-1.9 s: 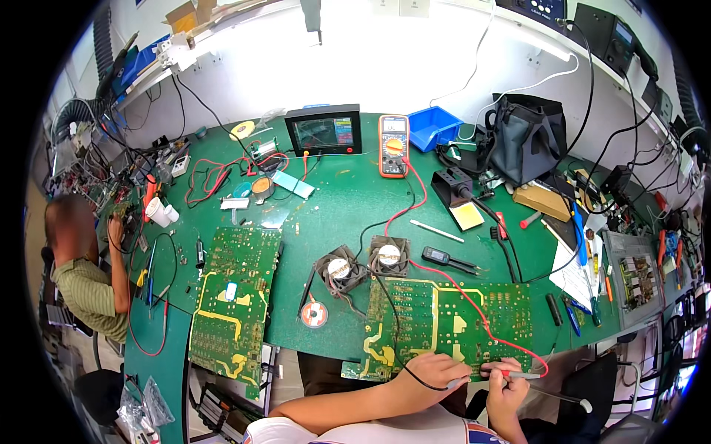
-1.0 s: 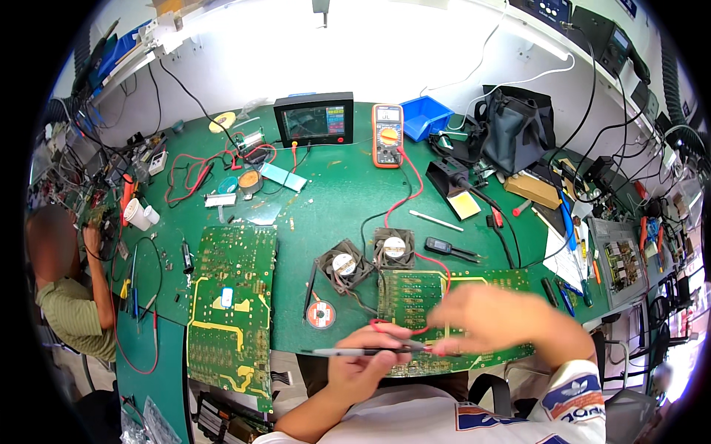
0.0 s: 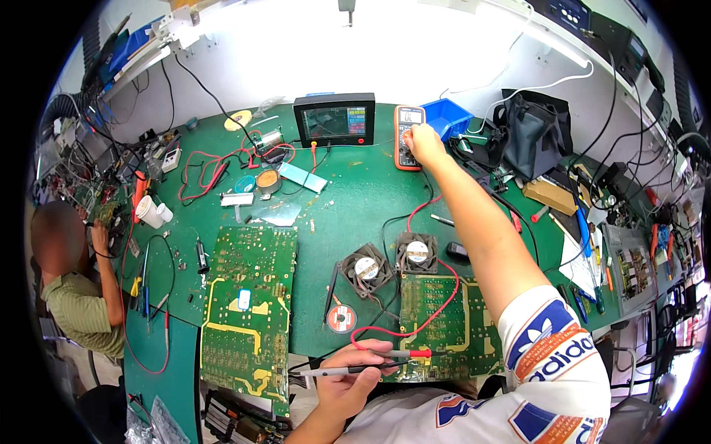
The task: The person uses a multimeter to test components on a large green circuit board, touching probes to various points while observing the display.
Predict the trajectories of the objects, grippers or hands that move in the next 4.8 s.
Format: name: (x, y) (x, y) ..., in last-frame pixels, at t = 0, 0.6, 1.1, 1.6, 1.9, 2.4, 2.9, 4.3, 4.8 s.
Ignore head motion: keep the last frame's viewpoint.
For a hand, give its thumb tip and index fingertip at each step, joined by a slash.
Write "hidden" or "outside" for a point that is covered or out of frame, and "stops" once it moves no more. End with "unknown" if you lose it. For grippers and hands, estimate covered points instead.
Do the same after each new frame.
red multimeter probe: (402, 354) (470, 371) (546, 357) (538, 362) (538, 363) (537, 364) (535, 374) (492, 350) (414, 353)
black multimeter probe: (347, 371) (438, 382) (462, 378) (466, 380) (466, 380) (465, 382) (467, 389) (449, 372) (345, 363)
left hand: (374, 369)/(378, 356) (467, 386)/(460, 371) (482, 379)/(481, 365) (475, 382)/(485, 363) (475, 383)/(484, 363) (474, 385)/(485, 364) (481, 380)/(485, 371) (471, 381)/(478, 370) (367, 368)/(376, 356)
right hand: (403, 134)/(408, 133) (481, 387)/(480, 375) (524, 361)/(529, 353) (517, 368)/(526, 354) (516, 369)/(525, 356) (516, 371)/(524, 358) (512, 373)/(519, 362) (491, 363)/(502, 355) (407, 150)/(410, 145)

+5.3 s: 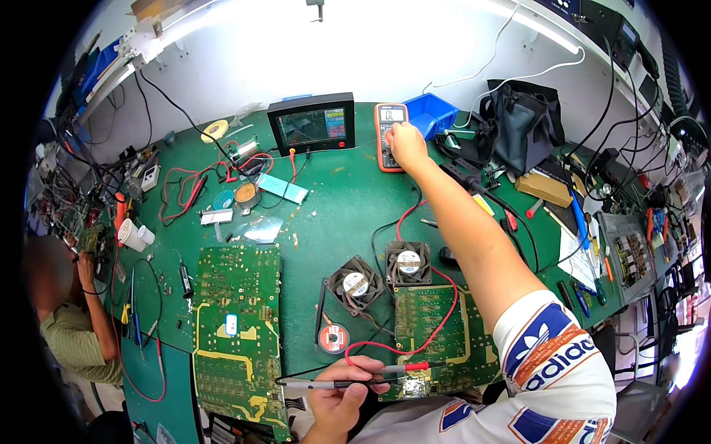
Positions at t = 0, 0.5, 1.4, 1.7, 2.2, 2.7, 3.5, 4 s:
red multimeter probe: (404, 367) (450, 363) (555, 358) (545, 368) (544, 366) (537, 375) (532, 359) (532, 359)
black multimeter probe: (333, 384) (381, 387) (467, 382) (469, 387) (469, 389) (471, 394) (483, 372) (484, 370)
left hand: (358, 387)/(366, 374) (416, 391)/(416, 372) (484, 381)/(482, 367) (483, 388)/(486, 370) (481, 391)/(487, 371) (485, 387)/(493, 373) (492, 377)/(493, 366) (493, 375)/(493, 365)
right hand: (391, 136)/(394, 134) (443, 231)/(452, 236) (533, 366)/(537, 357) (517, 374)/(526, 362) (523, 372)/(528, 361) (510, 377)/(521, 367) (512, 364)/(513, 362) (513, 363)/(514, 362)

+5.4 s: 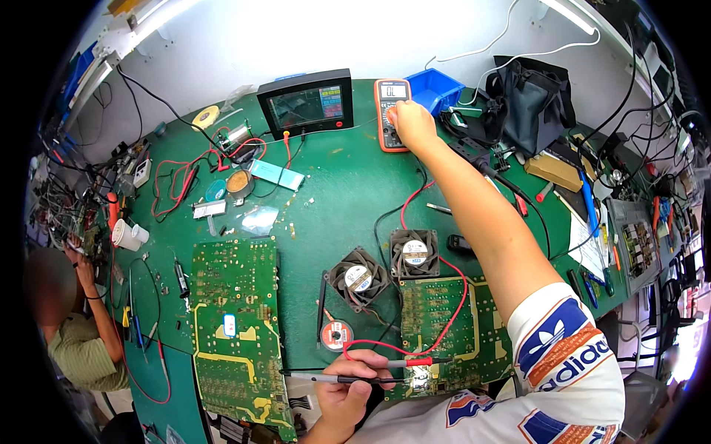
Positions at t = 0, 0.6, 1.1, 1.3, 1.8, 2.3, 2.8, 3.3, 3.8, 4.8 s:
red multimeter probe: (405, 363) (461, 370) (561, 336) (563, 340) (554, 361) (551, 368) (550, 369) (551, 369) (540, 358) (554, 345)
black multimeter probe: (337, 379) (404, 401) (473, 408) (473, 378) (486, 379) (487, 382) (480, 386) (481, 387) (484, 372) (479, 369)
left hand: (362, 386)/(368, 372) (443, 400)/(445, 387) (502, 403)/(506, 388) (493, 374)/(495, 362) (505, 377)/(496, 364) (503, 380)/(498, 366) (492, 383)/(499, 366) (492, 384)/(500, 368) (498, 371)/(501, 362) (500, 376)/(502, 365)
right hand: (389, 114)/(398, 113) (483, 354)/(474, 332) (541, 353)/(536, 350) (546, 345)/(544, 340) (532, 367)/(535, 357) (518, 379)/(529, 362) (518, 378)/(531, 361) (523, 375)/(533, 358) (518, 362)/(520, 357) (528, 358)/(533, 351)

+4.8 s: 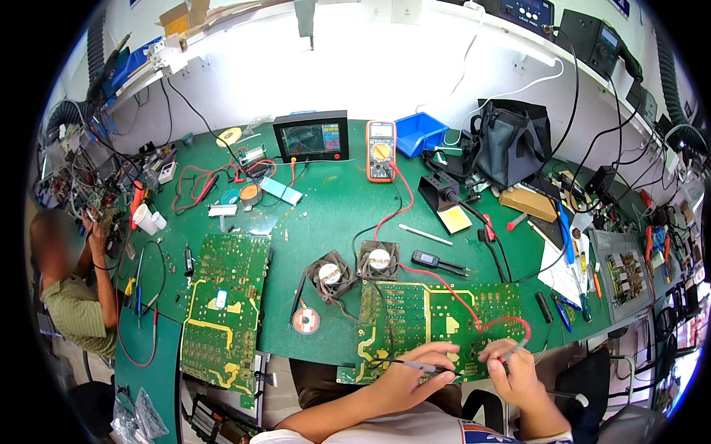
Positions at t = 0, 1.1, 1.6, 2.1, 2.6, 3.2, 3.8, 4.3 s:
red multimeter probe: (509, 354) (353, 350) (364, 358) (378, 376) (414, 371) (522, 355) (508, 372) (510, 374)
black multimeter probe: (429, 369) (297, 358) (306, 366) (323, 388) (359, 382) (411, 376) (422, 387) (426, 388)
left hand: (449, 377)/(452, 367) (312, 362)/(321, 354) (328, 371)/(335, 361) (348, 391)/(352, 379) (395, 387)/(398, 377) (436, 380)/(432, 367) (440, 394)/(445, 371) (444, 392)/(450, 373)
right hand: (481, 365)/(487, 358) (379, 150)/(387, 152) (378, 147)/(386, 151) (385, 157)/(395, 155) (435, 368)/(429, 352) (502, 359)/(504, 353) (485, 377)/(494, 367) (483, 378)/(494, 366)

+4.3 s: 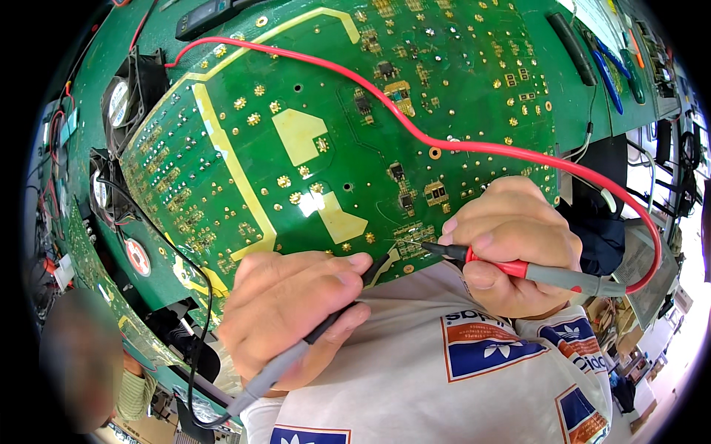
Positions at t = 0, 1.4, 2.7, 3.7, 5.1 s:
red multimeter probe: (526, 271) (494, 192) (479, 227) (485, 227) (509, 256)
black multimeter probe: (307, 341) (368, 243) (345, 252) (348, 261) (327, 328)
left hand: (368, 304)/(353, 282) (391, 248)/(386, 228) (378, 256)/(378, 234) (382, 261)/(377, 245) (370, 281)/(368, 276)
right hand: (452, 276)/(477, 243) (446, 201)/(456, 195) (426, 227)/(439, 223) (430, 228)/(443, 225) (438, 253)/(455, 238)

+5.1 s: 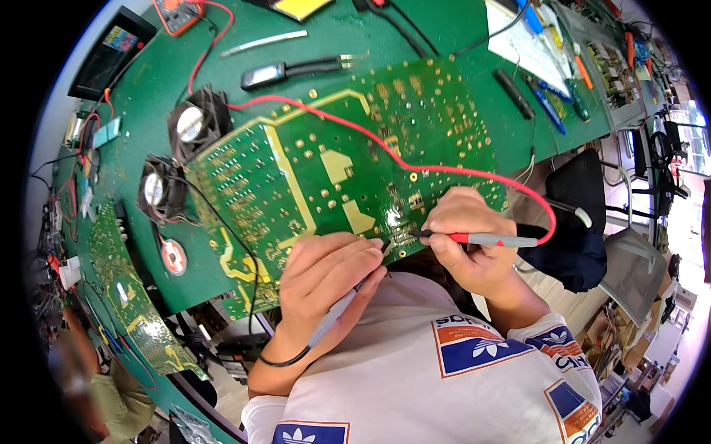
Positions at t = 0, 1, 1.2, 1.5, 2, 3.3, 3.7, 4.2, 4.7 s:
red multimeter probe: (474, 239) (476, 239) (476, 241) (477, 241) (473, 235) (472, 234) (491, 237) (495, 241) (492, 245)
black multimeter probe: (345, 301) (328, 299) (329, 297) (331, 300) (362, 287) (356, 285) (326, 297) (344, 300) (348, 301)
left hand: (377, 268)/(377, 254) (369, 280)/(359, 254) (368, 279)/(358, 250) (372, 278)/(361, 251) (385, 263)/(385, 250) (378, 264)/(381, 253) (372, 275)/(363, 252) (383, 278)/(379, 251) (383, 280)/(378, 253)
right hand: (425, 243)/(435, 229) (433, 247)/(438, 226) (431, 247)/(437, 226) (430, 247)/(436, 226) (433, 235)/(438, 231) (427, 231)/(432, 232) (442, 240)/(451, 224) (441, 246)/(449, 227) (439, 252)/(447, 229)

